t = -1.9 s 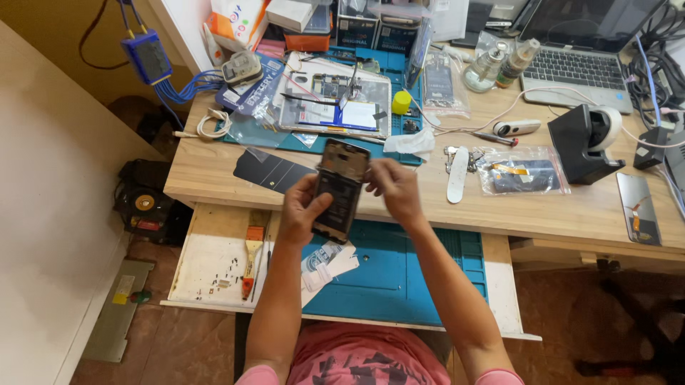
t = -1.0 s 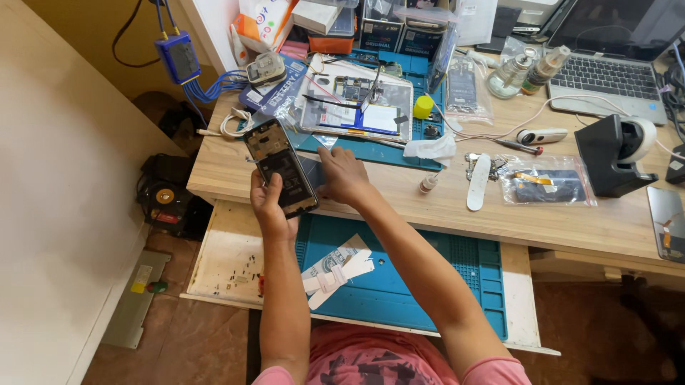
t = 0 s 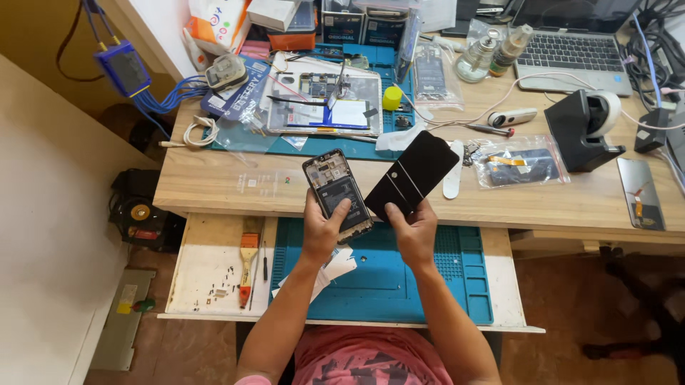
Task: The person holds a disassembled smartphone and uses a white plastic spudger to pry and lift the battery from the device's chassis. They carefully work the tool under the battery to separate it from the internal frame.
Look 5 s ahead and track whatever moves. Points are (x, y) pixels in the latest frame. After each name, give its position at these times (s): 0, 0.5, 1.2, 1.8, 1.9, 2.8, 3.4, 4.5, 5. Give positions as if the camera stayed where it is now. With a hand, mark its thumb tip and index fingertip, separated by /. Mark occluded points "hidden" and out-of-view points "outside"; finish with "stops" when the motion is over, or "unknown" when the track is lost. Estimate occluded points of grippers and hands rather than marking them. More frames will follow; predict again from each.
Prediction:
disassembled smartphone with battery: (337, 195) (334, 194) (336, 207) (339, 211) (342, 211) (345, 216) (373, 236) (375, 252) (378, 250)
thin black phone-shaped sheet: (412, 176) (427, 178) (422, 188) (432, 195) (433, 196) (424, 193) (462, 196) (436, 219) (433, 207)
left hand: (347, 199)/(335, 188) (353, 200)/(337, 183) (355, 208)/(344, 187) (358, 209)/(344, 187) (361, 209)/(348, 188) (365, 212)/(353, 193) (300, 198)/(382, 201) (383, 224)/(406, 221) (382, 222)/(406, 220)
right hand: (387, 203)/(395, 193) (394, 207)/(400, 198) (387, 211)/(392, 204) (383, 209)/(390, 197) (385, 209)/(390, 199) (381, 206)/(386, 198) (410, 211)/(413, 212) (406, 217)/(413, 234) (407, 221)/(416, 235)

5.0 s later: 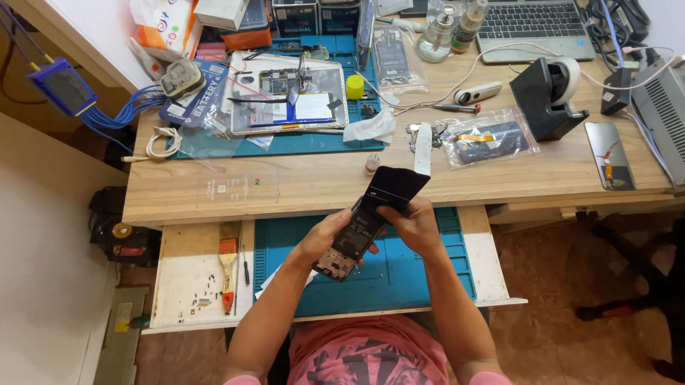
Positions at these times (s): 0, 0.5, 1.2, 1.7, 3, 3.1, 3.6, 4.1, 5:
disassembled smartphone with battery: (352, 240) (352, 238) (351, 243) (355, 243) (313, 207) (316, 209) (344, 231) (349, 237) (352, 241)
thin black phone-shaped sheet: (393, 190) (383, 201) (394, 198) (402, 195) (378, 242) stops
flat white plastic spudger: (423, 150) (423, 150) (423, 150) (423, 150) (424, 152) (414, 151) (411, 202) (406, 205) (400, 215)
left hand: (353, 211)/(377, 207) (349, 214)/(376, 209) (354, 216)/(380, 211) (353, 216)/(379, 209) (284, 182)/(320, 176) (293, 184)/(326, 176) (331, 203)/(368, 205) (342, 210)/(374, 203) (344, 219)/(375, 220)
right hand: (379, 207)/(389, 220) (374, 202)/(380, 216) (376, 206)/(382, 217) (384, 210)/(386, 222) (413, 160)/(440, 138) (412, 160)/(437, 131) (401, 206)/(408, 204) (394, 202)/(397, 206) (374, 208)/(378, 215)

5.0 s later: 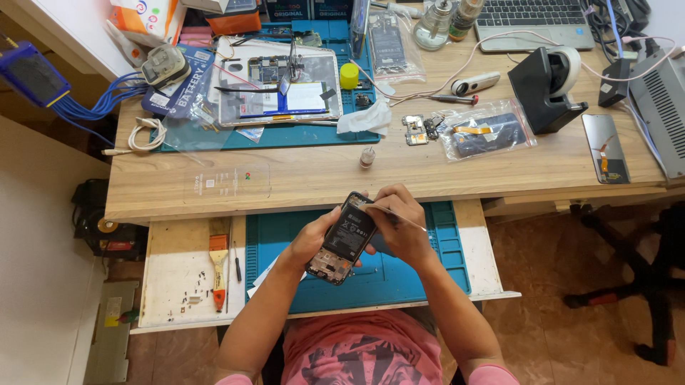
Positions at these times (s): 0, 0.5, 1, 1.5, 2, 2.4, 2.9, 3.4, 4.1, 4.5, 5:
disassembled smartphone with battery: (345, 237) (343, 238) (346, 241) (349, 239) (349, 241) (326, 219) (339, 225) (337, 223) (271, 198) (197, 202) (232, 258)
flat white plastic spudger: (394, 214) (395, 205) (385, 213) (389, 202) (382, 206) (338, 163) (346, 160) (346, 167) (239, 133) (163, 132) (211, 194)
small clear needle-tip bottle: (366, 157) (366, 157) (366, 157) (366, 157) (366, 157) (368, 155) (366, 194) (375, 199) (395, 164) stops
left hand: (337, 215)/(368, 216) (334, 212)/(369, 218) (338, 214)/(369, 218) (340, 214)/(373, 217) (341, 215)/(372, 218) (306, 190)/(344, 188) (324, 199)/(342, 183) (321, 199)/(340, 187) (230, 180)/(253, 164) (127, 187)/(168, 162) (183, 240)/(217, 219)
right hand: (367, 205)/(371, 212) (368, 207)/(370, 211) (362, 207)/(367, 214) (366, 203)/(366, 208) (367, 209)/(366, 211) (354, 172)/(372, 140) (364, 202)/(362, 182) (370, 206)/(371, 186) (396, 176)/(406, 162) (305, 265)/(305, 260) (293, 274)/(296, 264)

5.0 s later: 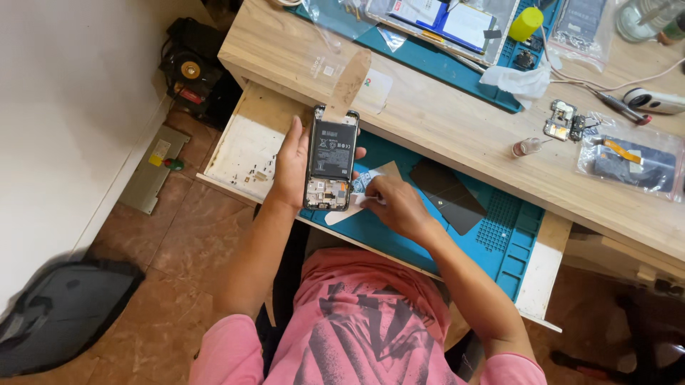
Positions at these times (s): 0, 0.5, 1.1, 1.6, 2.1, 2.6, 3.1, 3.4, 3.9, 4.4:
disassembled smartphone with battery: (331, 158) (374, 186) (429, 166) (432, 168) (433, 173) (427, 183) (409, 153) (416, 157) (423, 171) (428, 186)
flat white plastic spudger: (348, 83) (410, 130) (473, 117) (460, 131) (470, 123) (480, 159) (463, 105) stops
small red and white plastic card: (366, 200) (418, 173) (489, 154) (490, 153) (480, 190) (480, 190) (480, 190) (472, 193) (485, 195) (496, 181)
left hand: (298, 116)/(334, 114) (355, 140)/(388, 143) (434, 135)/(453, 118) (440, 161)/(452, 125) (444, 161)/(455, 114) (440, 181)/(458, 146) (419, 146)/(429, 106) (415, 123)/(437, 103) (425, 142)/(450, 122) (436, 162)/(459, 143)
right hand: (363, 203)/(371, 195) (429, 174)/(424, 174) (476, 161)/(507, 132) (502, 160)/(503, 135) (479, 155)/(482, 145) (474, 152)/(469, 153) (471, 128)/(501, 110) (469, 211)/(476, 192) (470, 211)/(481, 188) (474, 190)/(503, 164)

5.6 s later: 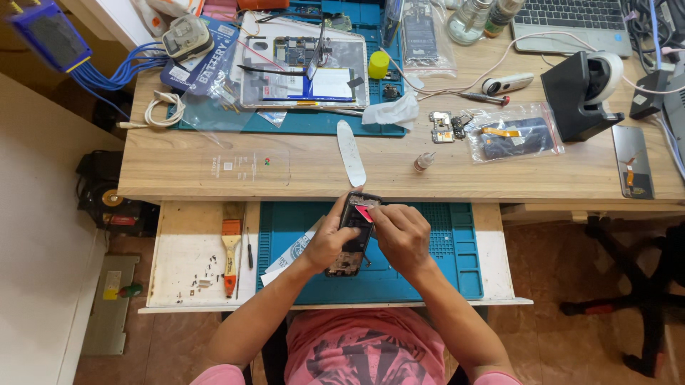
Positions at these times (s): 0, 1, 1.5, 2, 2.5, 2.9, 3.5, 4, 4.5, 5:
small red and white plastic card: (365, 213) (367, 212) (367, 214) (366, 215) (366, 212) (366, 210) (366, 213) (362, 210) (358, 209) (345, 210)
left hand: (358, 229)/(361, 188) (364, 232)/(372, 196) (363, 230)/(368, 197) (362, 231)/(368, 199) (363, 233)/(369, 201) (353, 216)/(362, 199) (352, 213)/(353, 216) (354, 210)/(347, 180) (356, 214)/(356, 213) (347, 215)/(345, 211)
right hand: (375, 212)/(367, 210) (379, 209)/(372, 216) (372, 213)/(375, 219) (370, 214)/(373, 220) (367, 214)/(372, 223) (372, 215)/(376, 200) (375, 219)/(378, 220) (370, 215)/(378, 217) (366, 215)/(383, 189) (393, 202)/(399, 187)

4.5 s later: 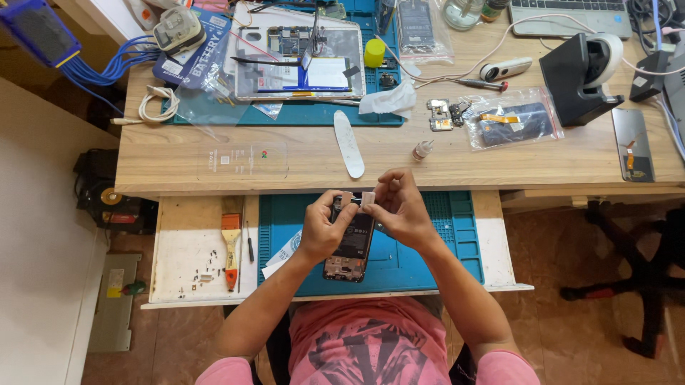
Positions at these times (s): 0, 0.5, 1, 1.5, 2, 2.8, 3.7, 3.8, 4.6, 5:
disassembled smartphone with battery: (350, 237) (341, 233) (338, 230) (339, 233) (340, 233) (337, 234) (338, 236) (337, 236) (336, 238) (334, 242)
small clear needle-tip bottle: (422, 150) (422, 150) (425, 153) (379, 203) (374, 202) (363, 199) (362, 196) (364, 196) (354, 207) (340, 208)
small red and white plastic card: (358, 200) (345, 201) (342, 199) (342, 199) (344, 199) (341, 199) (341, 200) (340, 198) (344, 212) (336, 207)
left hand: (355, 205)/(356, 204) (347, 207)/(345, 202) (345, 203)/(341, 198) (344, 203)/(340, 197) (346, 204)/(342, 198) (345, 203)/(342, 197) (345, 204)/(343, 199) (343, 203)/(341, 198) (353, 214)/(345, 207) (351, 209)/(345, 207)
right hand: (366, 206)/(382, 179) (392, 193)/(399, 177) (409, 156)/(429, 141) (383, 207)/(380, 196) (386, 204)/(374, 202) (373, 206)/(364, 205) (376, 202)/(364, 201) (384, 200)/(372, 199) (370, 205)/(357, 206) (353, 208)/(345, 211)

